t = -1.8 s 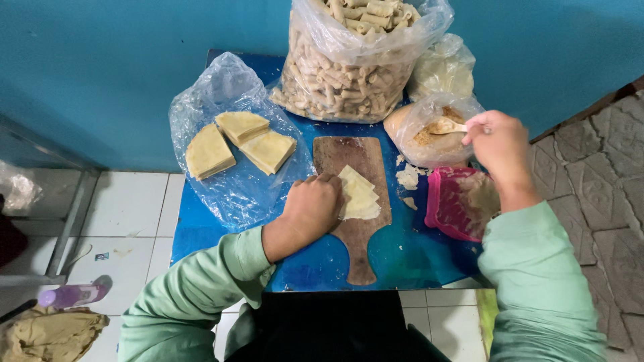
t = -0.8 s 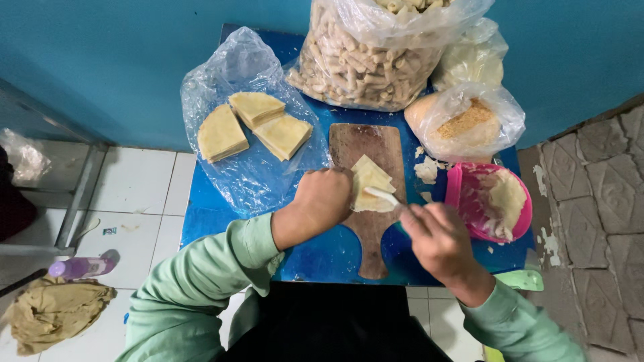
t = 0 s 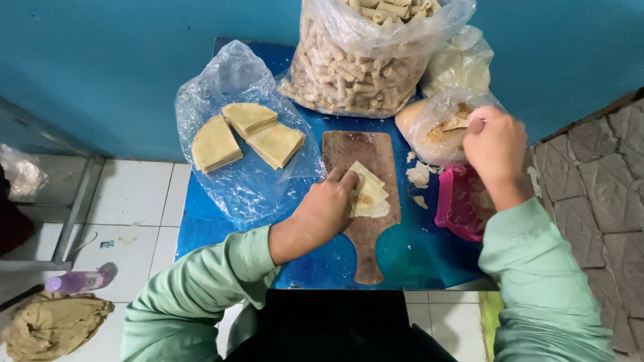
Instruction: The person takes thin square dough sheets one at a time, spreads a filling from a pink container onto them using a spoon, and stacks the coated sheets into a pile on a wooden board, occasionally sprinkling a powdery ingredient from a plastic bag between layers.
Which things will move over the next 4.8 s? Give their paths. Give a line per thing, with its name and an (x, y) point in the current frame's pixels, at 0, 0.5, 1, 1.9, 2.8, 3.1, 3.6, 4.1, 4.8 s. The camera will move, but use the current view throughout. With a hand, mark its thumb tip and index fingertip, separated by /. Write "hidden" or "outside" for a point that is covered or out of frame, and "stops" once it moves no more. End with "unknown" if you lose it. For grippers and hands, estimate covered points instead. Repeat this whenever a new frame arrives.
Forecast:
white plastic spoon: (463, 124) (487, 142) (389, 198) (482, 120) stops
left hand: (349, 203)/(352, 184) (341, 206)/(350, 181) (340, 208)/(347, 177) (361, 196)/(362, 174) (356, 208)/(368, 192) (352, 215)/(361, 200) (360, 202)/(358, 196) (358, 201)/(360, 192) (355, 195)/(356, 192)
right hand: (481, 121)/(474, 121) (511, 147)/(505, 140) (418, 212)/(408, 204) (386, 206)/(392, 201) (386, 199)/(386, 188) (382, 211)/(379, 200) (374, 202)/(377, 199) (370, 200)/(370, 194) (371, 196)/(371, 194)

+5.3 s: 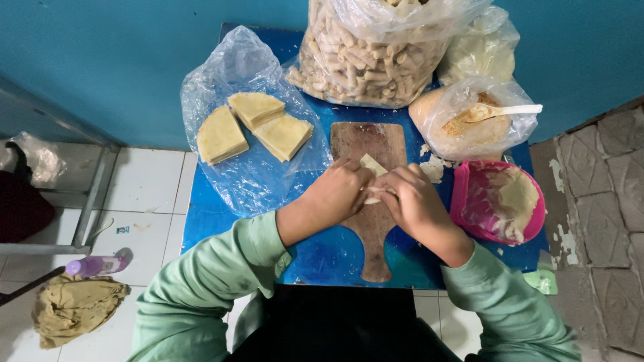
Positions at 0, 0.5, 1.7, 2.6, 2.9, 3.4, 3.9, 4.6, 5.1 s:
thin wedge-shaped dough sheet: (374, 188) (373, 179) (387, 175) hidden hidden hidden hidden hidden hidden
left hand: (364, 194)/(367, 183) (361, 186)/(363, 178) (379, 189)/(386, 169) outside (394, 127)/(406, 111) (352, 198)/(358, 182) (356, 193)/(352, 181) stops
right hand: (381, 188)/(379, 185) (381, 181)/(382, 179) (403, 181)/(402, 158) (495, 249)/(492, 237) (500, 252)/(503, 234) (495, 252)/(507, 231) (476, 252)/(494, 227) (402, 185)/(382, 168) (403, 196)/(373, 179)

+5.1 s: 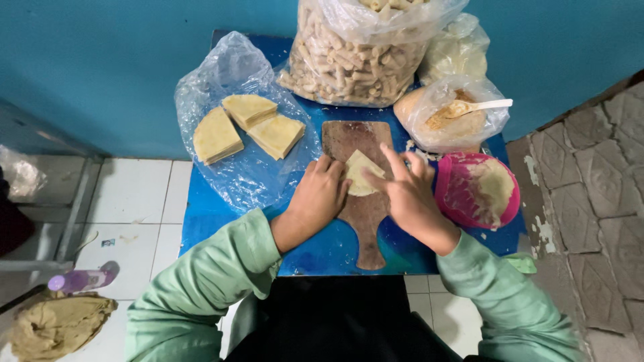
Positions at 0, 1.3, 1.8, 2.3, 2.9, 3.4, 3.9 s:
white plastic spoon: (478, 106) (470, 106) (471, 110) (446, 145) (388, 173) (389, 175) (404, 166)
right hand: (392, 188)/(364, 172) (477, 106)/(481, 111) (485, 107)/(479, 104) (473, 149)/(465, 144) (406, 177)/(402, 169) (406, 177)/(403, 169) (426, 167)/(421, 163)

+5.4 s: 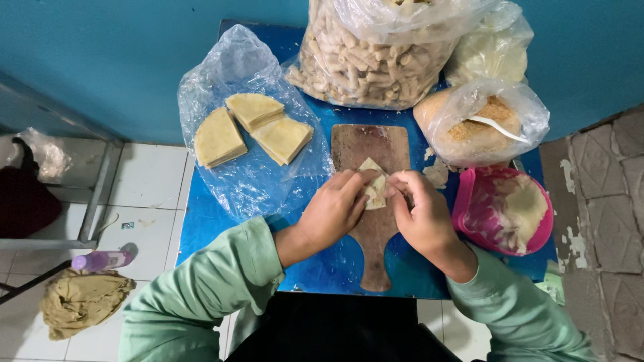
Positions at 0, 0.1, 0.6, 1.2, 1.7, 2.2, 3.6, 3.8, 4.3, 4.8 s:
left hand: (366, 200)/(374, 177) (366, 201)/(373, 180) (369, 197)/(369, 187) (365, 204)/(371, 189) (368, 195)/(368, 187) (363, 191)/(366, 180) (356, 201)/(364, 182) (361, 198)/(365, 182) (368, 194)/(365, 182) (361, 178)/(360, 177)
right hand: (390, 191)/(394, 179) (391, 189)/(391, 179) (393, 190)/(397, 173) (385, 205)/(383, 194) (383, 192)/(386, 192) (384, 189)/(378, 183) (368, 193)/(377, 185) (370, 198)/(379, 185) (379, 198)/(379, 185) (379, 182)/(383, 179)

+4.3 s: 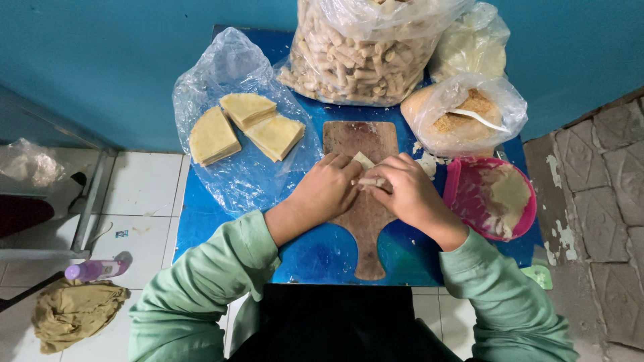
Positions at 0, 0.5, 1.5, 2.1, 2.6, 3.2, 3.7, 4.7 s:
thin wedge-shaped dough sheet: (369, 181) (366, 175) (364, 170) (364, 165) (362, 153) (375, 139) hidden hidden
pink plastic container: (489, 197) (489, 197) (489, 197) (489, 197) (489, 197) (489, 197) (489, 197) (480, 213)
left hand: (358, 186)/(356, 175) (352, 172)/(351, 170) (352, 177)/(356, 167) (350, 177)/(355, 165) (355, 171)/(358, 145) (347, 163)/(362, 137) outside (428, 236)/(435, 229)
right hand: (369, 189)/(369, 177) (370, 174)/(373, 172) (371, 171)/(370, 166) (374, 168)/(368, 163) (378, 165)/(366, 144) (468, 228)/(477, 194) (496, 258)/(490, 230) (474, 259)/(483, 245)

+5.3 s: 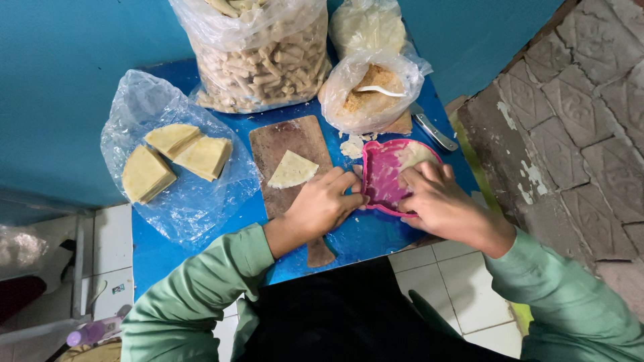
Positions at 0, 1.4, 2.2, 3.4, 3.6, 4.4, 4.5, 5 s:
pink plastic container: (401, 178) (401, 157) stops
left hand: (356, 209)/(362, 202) (275, 174)/(272, 165) (279, 176)/(273, 166) (274, 174)/(271, 166) stops
right hand: (405, 223)/(402, 211) (329, 189)/(306, 178) (317, 176)/(287, 164) (318, 176)/(288, 176) (311, 169)/(281, 160) (304, 184)/(292, 162) (295, 199)/(287, 171) (324, 177)/(295, 165)

